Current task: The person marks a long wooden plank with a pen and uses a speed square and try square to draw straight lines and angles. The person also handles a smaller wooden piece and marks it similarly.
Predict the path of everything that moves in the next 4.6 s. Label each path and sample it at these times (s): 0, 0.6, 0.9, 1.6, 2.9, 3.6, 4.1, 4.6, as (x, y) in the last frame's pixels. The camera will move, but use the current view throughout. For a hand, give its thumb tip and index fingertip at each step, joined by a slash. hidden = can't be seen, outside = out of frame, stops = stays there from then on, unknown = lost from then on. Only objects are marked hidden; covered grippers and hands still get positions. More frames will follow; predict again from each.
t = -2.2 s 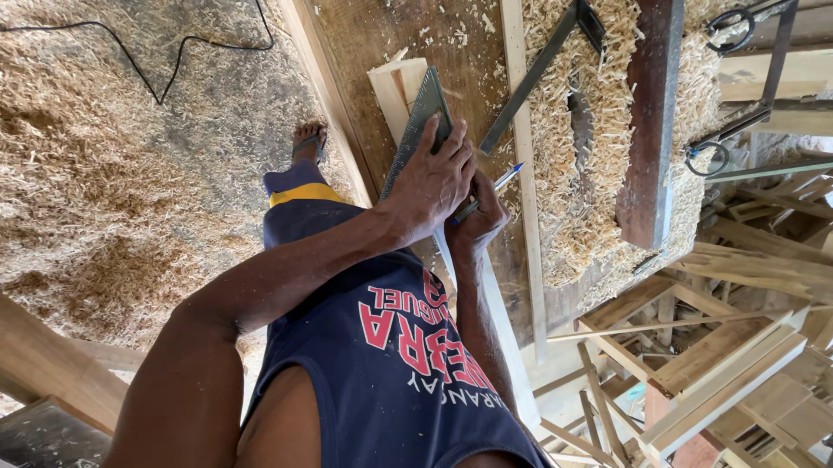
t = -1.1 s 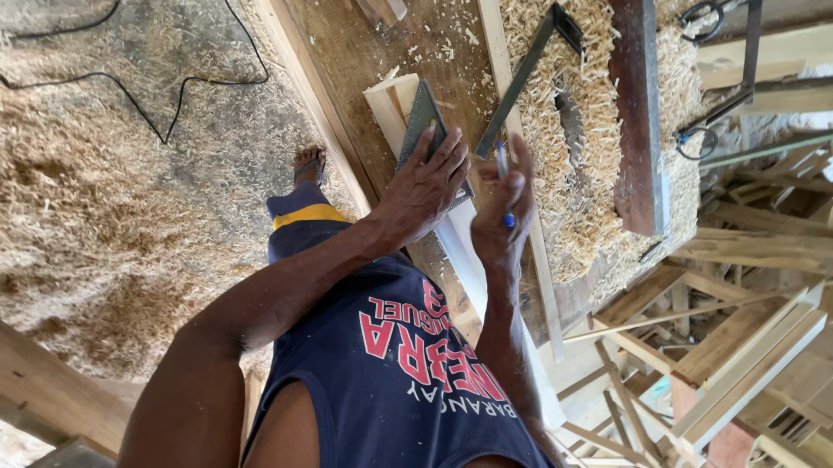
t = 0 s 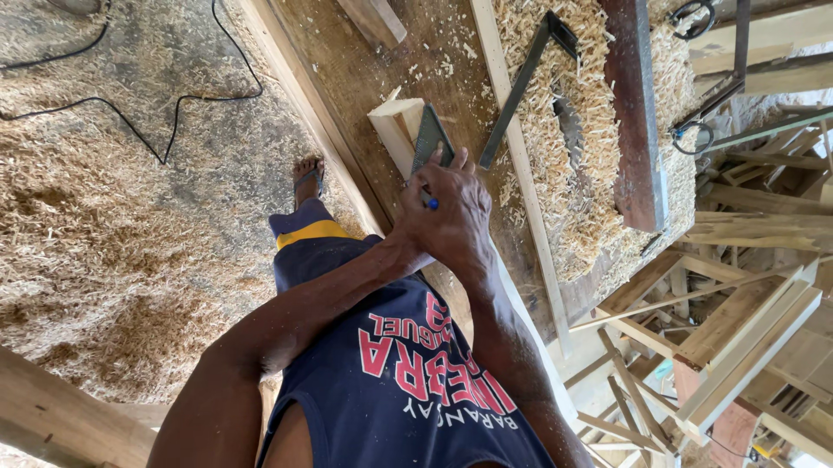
metal triangular speed square: (432, 151) (426, 158) (426, 159) (504, 275) (506, 377) (505, 379) (502, 371) (469, 251)
blue ballpoint pen: (428, 195) (434, 158) (470, 135) (564, 236) (504, 450) (545, 432) (530, 436) (504, 418)
long wide pale wooden plank: (495, 270) (495, 270) (495, 270) (495, 270) (495, 270) (495, 270) (495, 270) (480, 313)
left hand: (466, 203)/(467, 178) (467, 217)/(467, 185) (464, 213)/(474, 186) (483, 248)/(487, 237) (531, 369)/(527, 357) (531, 371)/(526, 356) (529, 358)/(523, 347) (497, 237)/(487, 229)
right hand: (420, 173)/(423, 171) (427, 148)/(427, 141) (450, 132)/(448, 125) (576, 247)/(555, 219) (513, 452)/(515, 437) (544, 428)/(559, 430) (544, 436)/(544, 419) (530, 420)/(518, 391)

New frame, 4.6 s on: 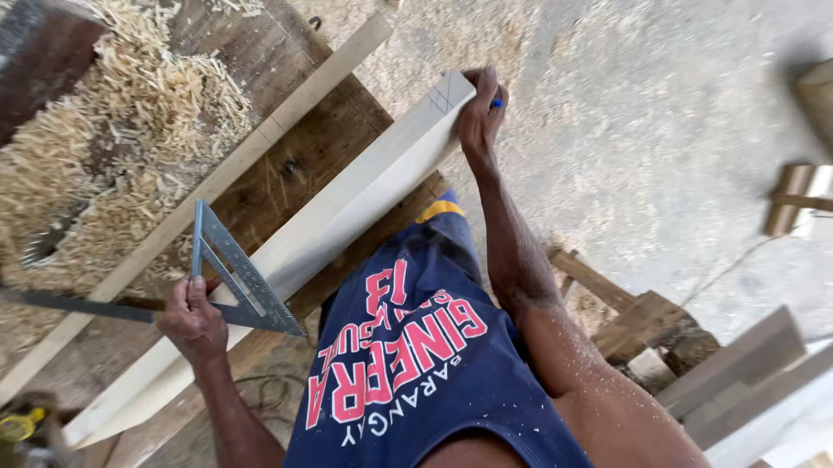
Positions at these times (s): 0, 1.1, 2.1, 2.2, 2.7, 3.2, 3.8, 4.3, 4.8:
metal triangular speed square: (234, 279) (389, 128) (439, 169) (442, 172) (447, 175) (446, 176) (437, 170) (198, 258) (208, 423)
blue ballpoint pen: (496, 101) (445, 127) (516, 96) (515, 93) (516, 90) (492, 109) (521, 195) (265, 165) (189, 266)
long wide pale wooden plank: (299, 247) (301, 268) stops
left hand: (197, 269)/(201, 272) (373, 148)/(364, 128) (407, 168)/(404, 146) (406, 177)/(405, 149) (404, 187)/(407, 154) (402, 185)/(405, 154) (395, 161)/(396, 147) (175, 291)/(175, 288) (227, 431)/(229, 420)
right hand: (492, 58)/(460, 67) (426, 139)/(426, 108) (508, 97)/(508, 76) (507, 91)/(509, 72) (511, 84)/(513, 71) (485, 103)/(480, 94) (511, 185)/(504, 178) (261, 179)/(230, 172) (183, 292)/(175, 287)

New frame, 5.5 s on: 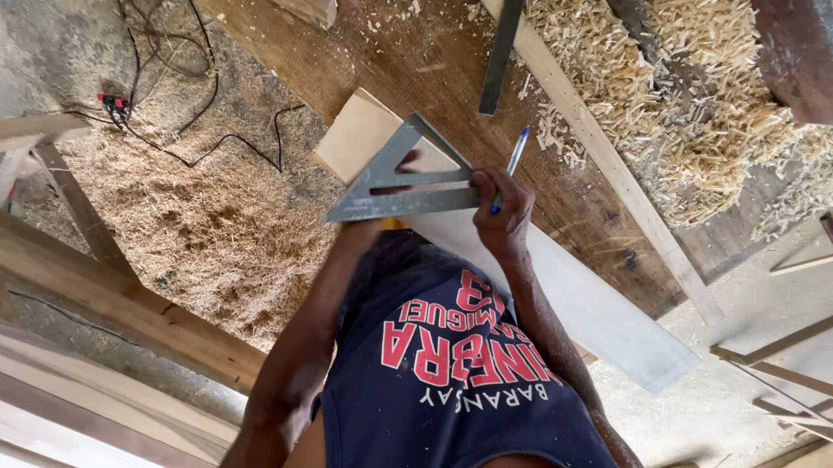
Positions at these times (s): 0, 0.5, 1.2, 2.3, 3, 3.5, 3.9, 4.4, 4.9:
metal triangular speed square: (406, 177) (382, 185) (389, 193) (404, 182) (425, 167) (404, 167) (397, 117) (332, 52) outside
blue ballpoint pen: (510, 169) (491, 172) (504, 178) (454, 133) (449, 74) (424, 113) (625, 181) (659, 255) (691, 328)
long wide pale wooden plank: (501, 254) (501, 254) (501, 254) (501, 254) (501, 254) (501, 254) (501, 254) (478, 217) (496, 226)
left hand: (389, 173)/(394, 151) (439, 217)/(459, 173) (451, 219)/(462, 184) (468, 206)/(470, 171) (481, 182)/(490, 151) (386, 177)/(363, 154) (361, 123)/(352, 124) (340, 29)/(338, 41) outside/(418, 6)
right hand: (483, 173)/(475, 172) (463, 190)/(463, 180) (467, 190)/(466, 181) (454, 122)/(431, 126) (410, 77)/(426, 81) (408, 119)/(408, 108) (598, 194)/(610, 174) (645, 337)/(625, 338) (652, 354)/(646, 357)

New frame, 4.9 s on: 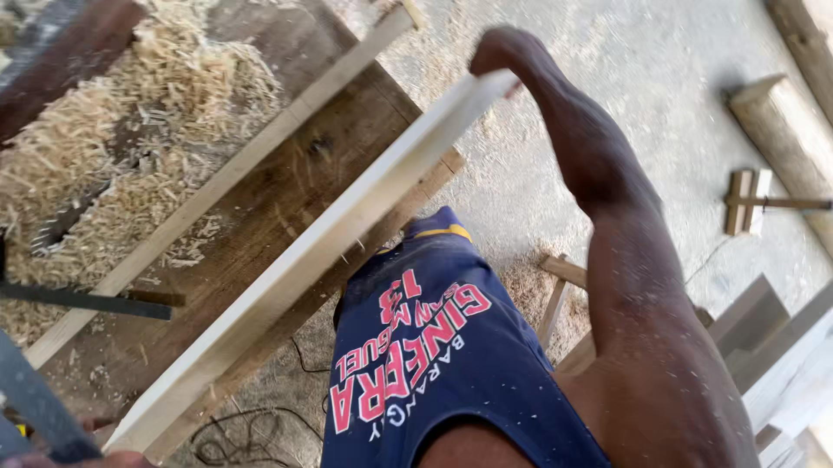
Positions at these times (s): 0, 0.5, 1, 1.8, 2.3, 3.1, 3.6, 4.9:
metal triangular speed square: (33, 409) (298, 159) (451, 117) (446, 90) (469, 164) (413, 129) (417, 145) (415, 156)
blue ballpoint pen: (370, 79) (459, 24) (492, 173) (494, 137) (461, 180) (548, 133) (576, 77) (535, 86)
left hand: (43, 399)/(59, 400) (256, 202)/(257, 192) (386, 100)/(369, 67) (440, 166)/(435, 126) (483, 206)/(498, 173) (453, 166)/(454, 149) (464, 178)/(470, 160) (466, 187)/(477, 169)
right hand: (473, 59)/(484, 61) (425, 33)/(422, 33) (481, 144)/(468, 147) (476, 117)/(462, 138) (478, 210)/(462, 214) (530, 121)/(515, 126) (577, 64)/(550, 80) (515, 86)/(507, 87)

